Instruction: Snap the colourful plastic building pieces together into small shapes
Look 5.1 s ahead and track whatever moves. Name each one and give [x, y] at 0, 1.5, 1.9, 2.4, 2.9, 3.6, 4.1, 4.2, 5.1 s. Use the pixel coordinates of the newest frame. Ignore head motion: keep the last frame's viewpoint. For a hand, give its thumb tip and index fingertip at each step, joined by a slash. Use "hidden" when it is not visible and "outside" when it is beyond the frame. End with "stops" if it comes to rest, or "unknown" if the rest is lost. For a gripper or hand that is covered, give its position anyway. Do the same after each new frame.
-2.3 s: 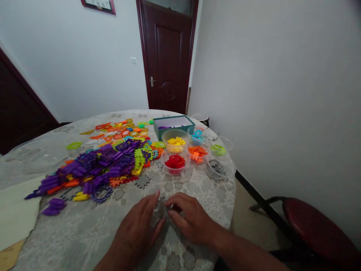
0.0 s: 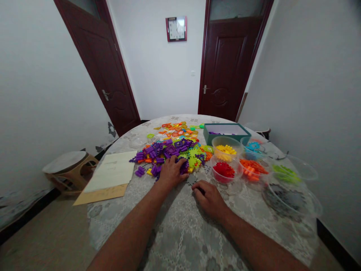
bunch of flat purple toothed pieces: [184, 166] [192, 185] [190, 183] [193, 180] [196, 184] [197, 185] [195, 184] [195, 184] [199, 186]
left hand: [186, 175]/[186, 160] [186, 192]/[191, 179] [184, 189]/[192, 181] [183, 192]/[192, 190] [182, 177]/[183, 175] [191, 186]/[197, 175] [190, 183]/[194, 174] [190, 184]/[195, 175] [189, 182]/[190, 177]
right hand: [196, 190]/[192, 191] [201, 188]/[196, 183] [196, 188]/[194, 177] [205, 179]/[201, 178] [208, 180]/[207, 186] [198, 188]/[199, 185] [198, 189]/[197, 178] [197, 190]/[196, 179] [202, 192]/[204, 194]

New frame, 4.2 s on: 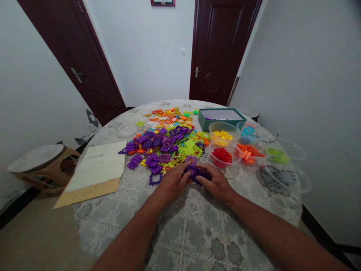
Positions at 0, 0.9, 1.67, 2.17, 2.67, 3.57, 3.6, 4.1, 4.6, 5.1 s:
bunch of flat purple toothed pieces: [195, 172] [198, 174] [197, 174] [206, 172] [201, 173] [214, 168] [214, 168] [209, 173] [205, 174] [218, 142]
left hand: [190, 173]/[194, 164] [187, 171]/[188, 165] [185, 170]/[189, 167] [185, 165]/[186, 159] [194, 176]/[194, 171] [192, 183]/[196, 171] [191, 182]/[195, 171] [189, 175]/[190, 157] [194, 179]/[197, 161] [176, 165]/[179, 157]
right hand: [197, 178]/[195, 167] [201, 180]/[204, 181] [201, 178]/[203, 179] [204, 174]/[204, 174] [201, 175]/[198, 170] [212, 168]/[213, 165] [212, 168]/[213, 164] [206, 172]/[206, 169] [203, 174]/[204, 171] [214, 146]/[215, 144]

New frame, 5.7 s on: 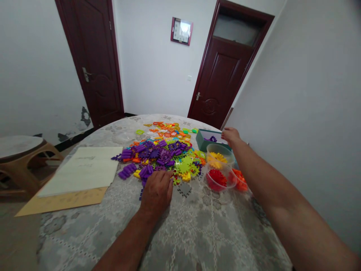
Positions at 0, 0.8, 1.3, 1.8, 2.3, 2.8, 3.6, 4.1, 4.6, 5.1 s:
grey toothed square piece: [184, 189] [183, 188] [193, 190] [275, 190] hidden hidden hidden hidden hidden hidden
bunch of ridged purple pieces: hidden hidden hidden [164, 199] [164, 199] [163, 201] [186, 192] [195, 192] [190, 196] [192, 197]
left hand: [171, 180]/[174, 174] [172, 182]/[174, 175] [172, 187]/[173, 178] [167, 175]/[168, 171] [152, 169]/[157, 167] [149, 167]/[147, 162] [180, 194]/[186, 186] [173, 199]/[182, 183] [184, 202]/[186, 183] [166, 194]/[166, 187]
right hand: [216, 131]/[220, 127] [184, 194]/[185, 184] [193, 190]/[191, 186] [277, 194]/[275, 189] [201, 205]/[196, 200] [165, 209]/[162, 193] [193, 186]/[189, 192] [192, 193]/[191, 189] [192, 195]/[189, 190] [192, 193]/[192, 187]

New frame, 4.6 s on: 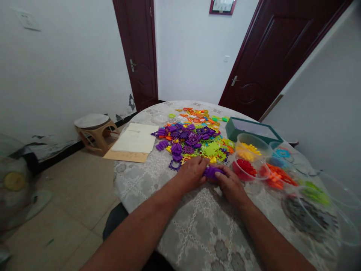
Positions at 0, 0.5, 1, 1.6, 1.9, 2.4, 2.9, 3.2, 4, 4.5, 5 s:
bunch of ridged purple pieces: [213, 173] [215, 175] [213, 174] [212, 176] [220, 173] [250, 119] [257, 123] hidden hidden hidden hidden
left hand: [206, 177]/[210, 162] [191, 166]/[192, 162] [174, 175]/[176, 173] [210, 170]/[206, 174] [193, 150]/[193, 152] [177, 145]/[179, 141] [176, 144]/[178, 141] [173, 145]/[176, 141] [181, 149]/[180, 145] [193, 164]/[197, 159] [195, 167]/[198, 166]
right hand: [215, 172]/[213, 169] [215, 171]/[215, 167] [213, 171]/[212, 166] [213, 176]/[209, 166] [218, 174]/[216, 163] [245, 119]/[248, 112] [254, 116]/[255, 109] [250, 118]/[249, 111] [189, 170]/[189, 162] [208, 181]/[205, 179] [217, 170]/[212, 163]

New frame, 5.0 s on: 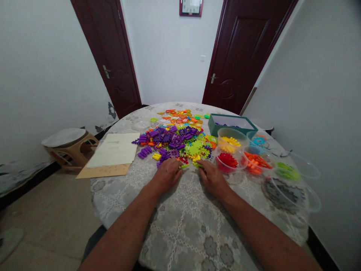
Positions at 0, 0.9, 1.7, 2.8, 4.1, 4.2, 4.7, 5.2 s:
yellow toothed square frame: hidden [170, 180] [194, 167] [192, 169] hidden hidden hidden hidden
lime green gear piece: hidden [167, 152] [177, 155] [183, 163] [191, 169] [190, 167] [206, 157] [296, 152]
left hand: [180, 170]/[183, 168] [167, 153]/[167, 151] [179, 159]/[177, 155] [189, 170]/[187, 162] [192, 172]/[192, 161] [192, 173]/[192, 159] [192, 169]/[191, 163] [170, 154]/[169, 149]
right hand: [201, 169]/[196, 163] [177, 194]/[170, 183] [192, 173]/[193, 160] [190, 176]/[189, 161] [205, 163]/[201, 158] [195, 171]/[192, 162] [210, 161]/[208, 155] [303, 156]/[300, 152]

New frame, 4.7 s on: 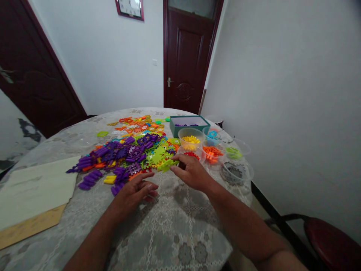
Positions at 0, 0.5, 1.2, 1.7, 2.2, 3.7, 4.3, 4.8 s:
lime green gear piece: [167, 165] [236, 139] hidden hidden hidden hidden hidden hidden
orange toothed square piece: hidden [136, 179] [136, 179] [136, 179] [156, 184] hidden [155, 187] [155, 187]
ridged purple piece: hidden hidden [121, 177] [132, 185] [149, 190] [154, 184] [161, 176] [159, 179]
ridged yellow piece: [110, 179] hidden hidden hidden hidden hidden [142, 186] [143, 186]
left hand: [154, 183]/[154, 175] [125, 174]/[124, 168] [121, 181]/[115, 172] [137, 187]/[137, 177] [154, 195]/[155, 172] [151, 191]/[153, 185] [140, 203]/[144, 186] [139, 206]/[142, 195]
right hand: [171, 168]/[168, 162] [240, 141]/[238, 138] [169, 183]/[164, 178] [162, 186]/[155, 180] [166, 183]/[156, 178] [157, 189]/[152, 180] [159, 184]/[159, 175] [157, 187]/[157, 177]

